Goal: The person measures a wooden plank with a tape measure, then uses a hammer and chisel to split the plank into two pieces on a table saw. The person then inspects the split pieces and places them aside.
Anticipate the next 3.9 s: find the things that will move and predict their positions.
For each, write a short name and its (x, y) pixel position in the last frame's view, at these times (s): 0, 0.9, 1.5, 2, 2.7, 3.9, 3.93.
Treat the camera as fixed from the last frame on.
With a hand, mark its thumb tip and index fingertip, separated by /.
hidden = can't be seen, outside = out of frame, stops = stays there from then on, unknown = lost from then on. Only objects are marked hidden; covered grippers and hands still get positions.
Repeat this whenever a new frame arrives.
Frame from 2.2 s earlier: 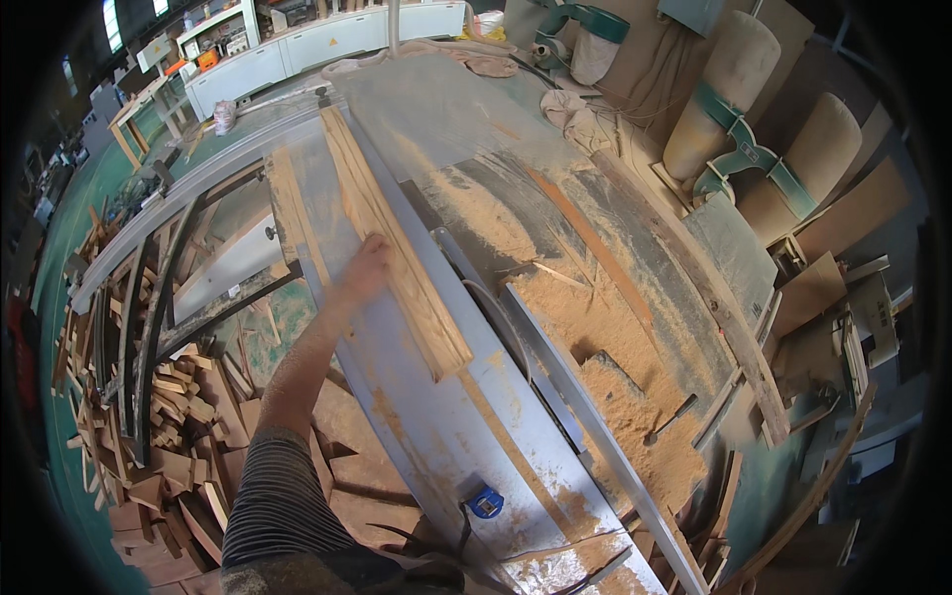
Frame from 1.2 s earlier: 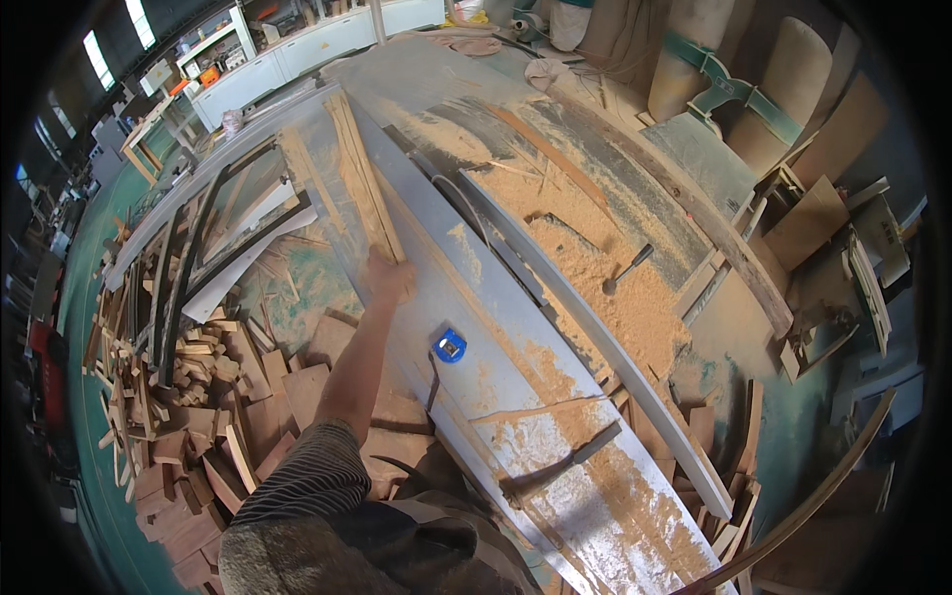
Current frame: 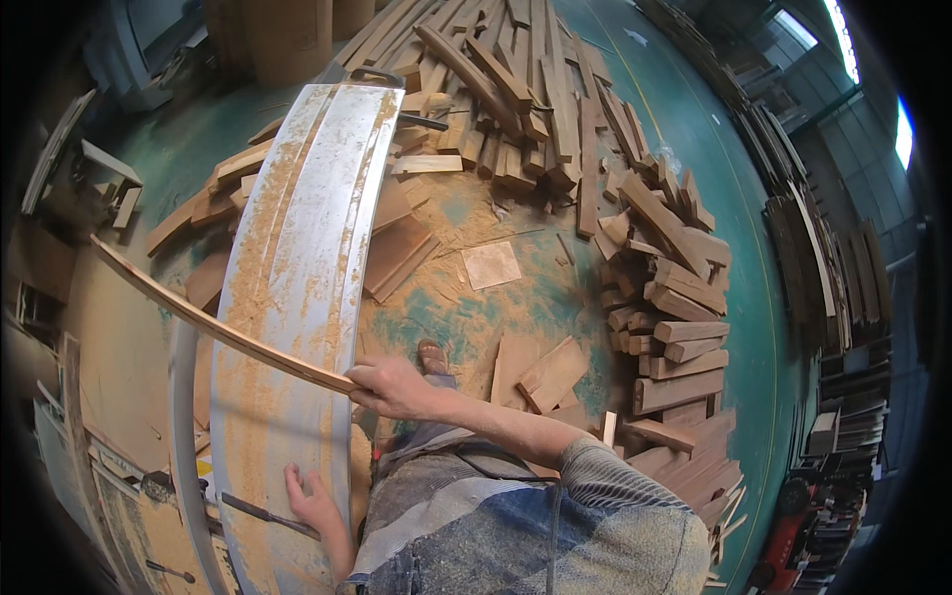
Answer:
long thin wooden strip: (290, 364) (501, 214) (579, 165) (527, 232) (239, 379) hidden hidden
left hand: (308, 476)/(290, 465) (376, 296)/(367, 283) (374, 312)/(362, 302) (379, 326)/(368, 314) (383, 298)/(369, 286) outside outside
right hand: (355, 394)/(357, 383) (519, 253)/(525, 256) (578, 186)/(582, 190) (538, 263)/(536, 270) (397, 301)/(381, 294) outside outside

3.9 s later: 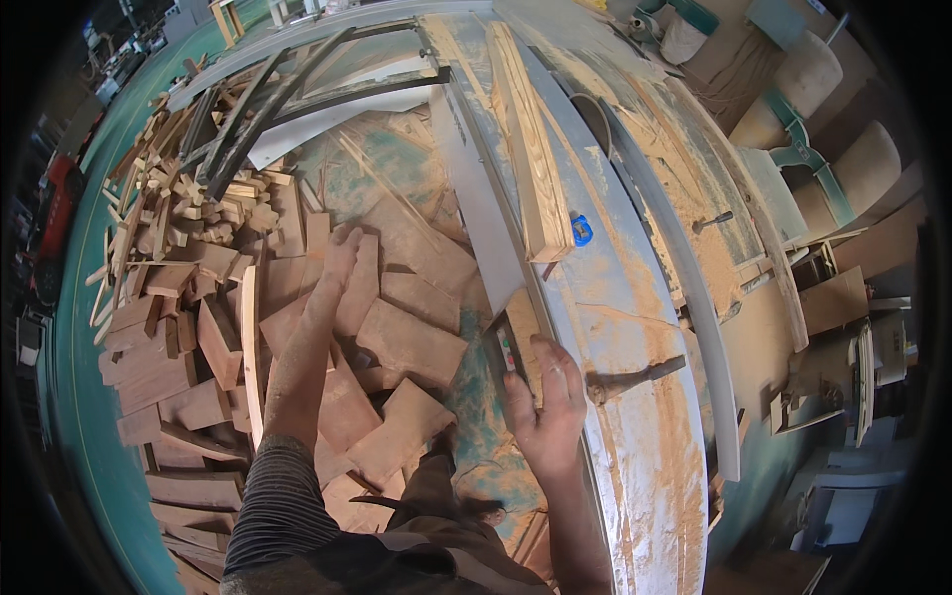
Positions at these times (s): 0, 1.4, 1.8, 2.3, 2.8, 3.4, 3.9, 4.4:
thick cracked wooden plank: (528, 137) (526, 128) (508, 116) (521, 147) (544, 245) (559, 340) (573, 374) (585, 397)
long metal sliding saw table: (617, 305) (585, 300) (580, 304) (598, 325) (621, 368) (644, 436) (671, 529) (671, 529)
left hand: (358, 232)/(355, 233) (564, 218)/(532, 208) (546, 214)/(516, 196) (533, 253)/(523, 238) (563, 385)/(552, 365) (557, 482)/(569, 458) (570, 538)/(573, 524) (577, 567)/(568, 569)
right hand: (516, 379)/(537, 342) (626, 588)/(611, 571) (638, 574)/(622, 566) (641, 571)/(627, 568) (646, 575)/(638, 574) outside (560, 561)/(604, 531) (569, 582)/(616, 567)

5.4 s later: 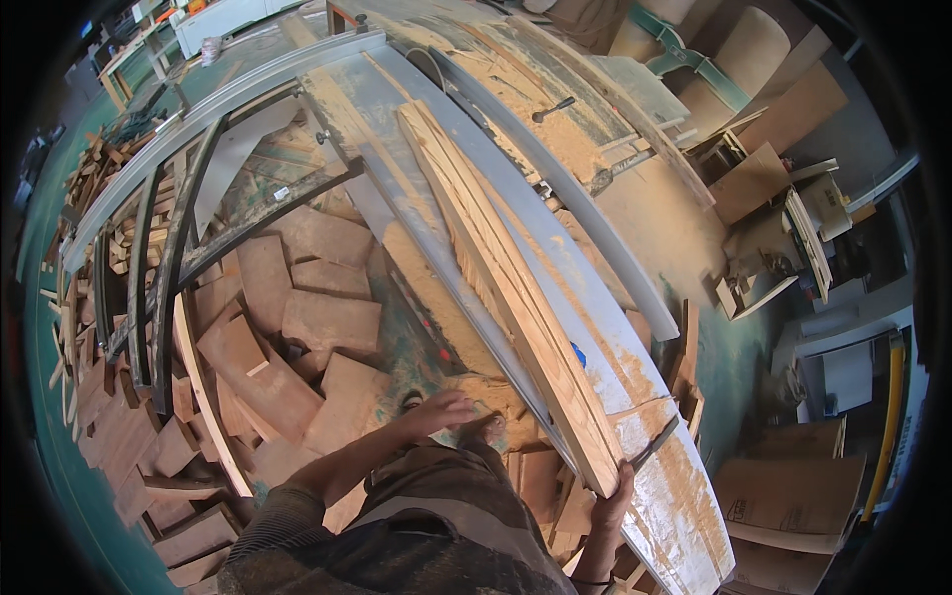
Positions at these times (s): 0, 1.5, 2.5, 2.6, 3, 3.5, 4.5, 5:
thick cracked wooden plank: (506, 283) (567, 283) (536, 250) (533, 251) (535, 243) (540, 253) (555, 324) (585, 367)
blue tape measure: (577, 354) (530, 347) (495, 288) (497, 288) (498, 286) (498, 288) (508, 295) (508, 295)
left hand: (470, 413)/(469, 399) (522, 362)/(525, 334) (499, 303)/(491, 282) (500, 302)/(491, 282) (503, 301)/(496, 281) (502, 302)/(495, 283) (477, 198)/(474, 198) (522, 238)/(516, 240)
right hand: (629, 466)/(613, 457) (629, 400)/(659, 387) (632, 403)/(653, 391) (634, 403)/(653, 390) (653, 399)/(655, 391) (657, 405)/(641, 405) (604, 452)/(628, 445) (622, 497)/(650, 483)

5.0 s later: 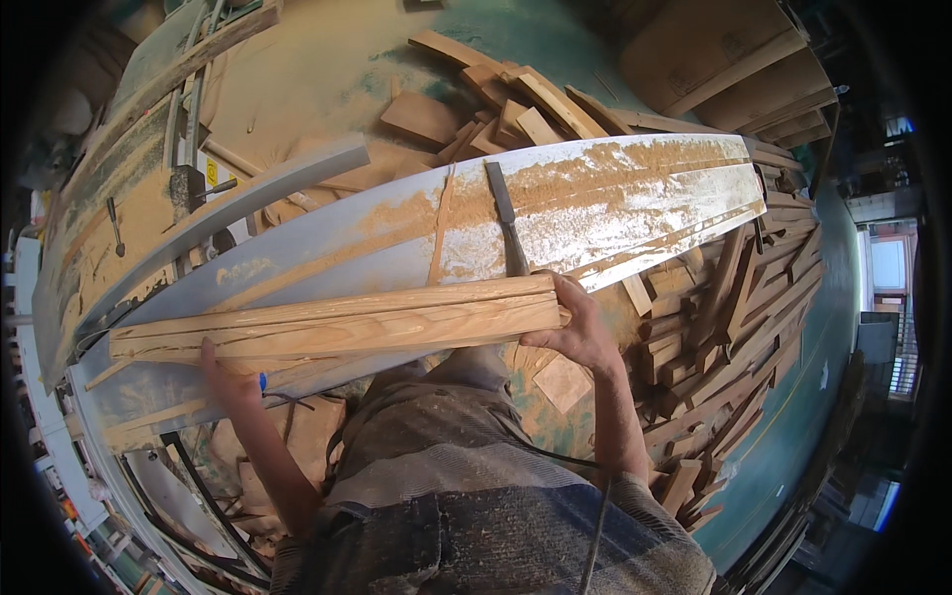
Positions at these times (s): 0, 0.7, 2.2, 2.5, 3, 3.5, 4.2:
thick cracked wooden plank: (335, 327) (472, 234) (472, 230) (481, 225) (460, 227) (457, 229) (473, 215)
large chisel with wooden handle: (510, 231) (510, 231) (723, 327) (733, 257) (693, 161) (661, 146) (665, 132)
left hand: (204, 343)/(213, 330) (356, 273)/(331, 276) (455, 256)/(450, 211) (452, 253)/(443, 209) (456, 254)/(448, 207) (455, 254)/(449, 209) (441, 252)/(434, 204)
right hand: (520, 348)/(538, 274) (640, 245)/(640, 197) (692, 390)/(694, 382) (741, 319)/(747, 302) (722, 185)/(715, 170) (673, 158)/(672, 153) (675, 73)/(661, 66)

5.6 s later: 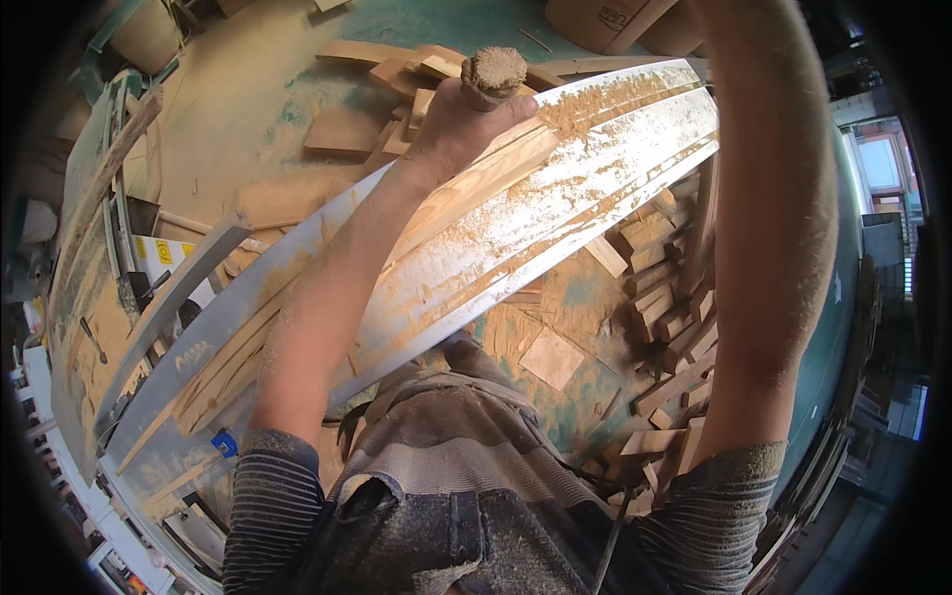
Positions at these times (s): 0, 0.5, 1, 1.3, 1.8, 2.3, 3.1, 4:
thick cracked wooden plank: (364, 256) (364, 256) (364, 256) (334, 265) (343, 268) (342, 269) (347, 292) (326, 295)
large chisel with wooden handle: (479, 104) (465, 109) (449, 126) (449, 133) (447, 130) (440, 127) (468, 169) (475, 188)
left hand: (538, 107)/(520, 106) (507, 100)/(495, 104) (495, 111)/(483, 92) (420, 214)/(389, 183) (412, 242)/(396, 194) (411, 242)/(392, 200) (424, 239)/(390, 196) (414, 240)/(386, 204)

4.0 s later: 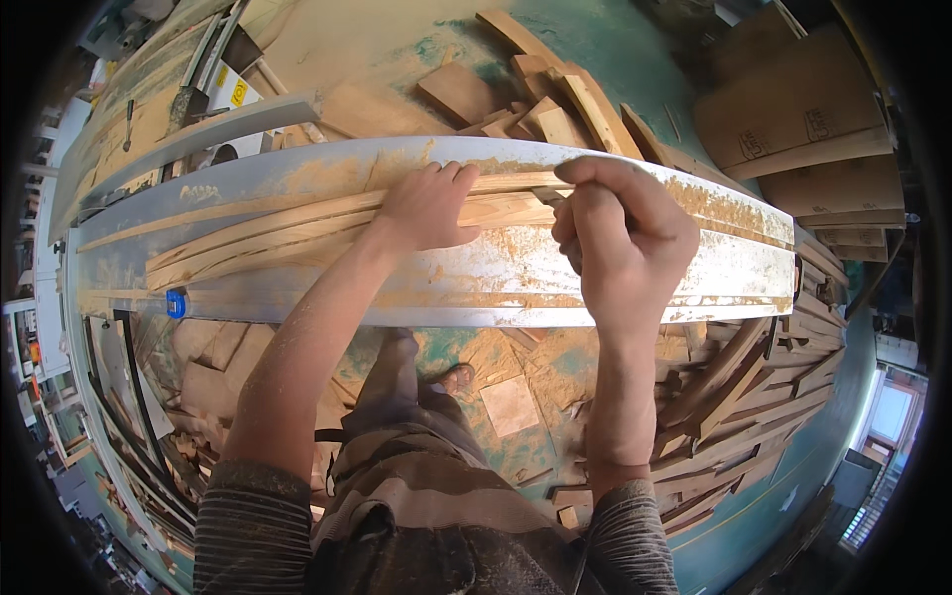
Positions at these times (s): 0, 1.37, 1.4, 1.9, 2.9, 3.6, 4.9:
thick cracked wooden plank: (354, 217) (401, 205) (400, 205) (403, 207) (372, 210) (385, 205) (391, 204)
large chisel with wooden handle: (565, 213) (583, 131) (581, 126) (577, 237) (715, 128) (667, 148) (625, 116)
right hand: (591, 192)/(567, 176) (581, 39)/(558, 45) (577, 39)/(557, 46) (600, 283)/(574, 267) (828, 103)/(787, 41) (736, 103)/(717, 77) (651, 3)/(649, 13)

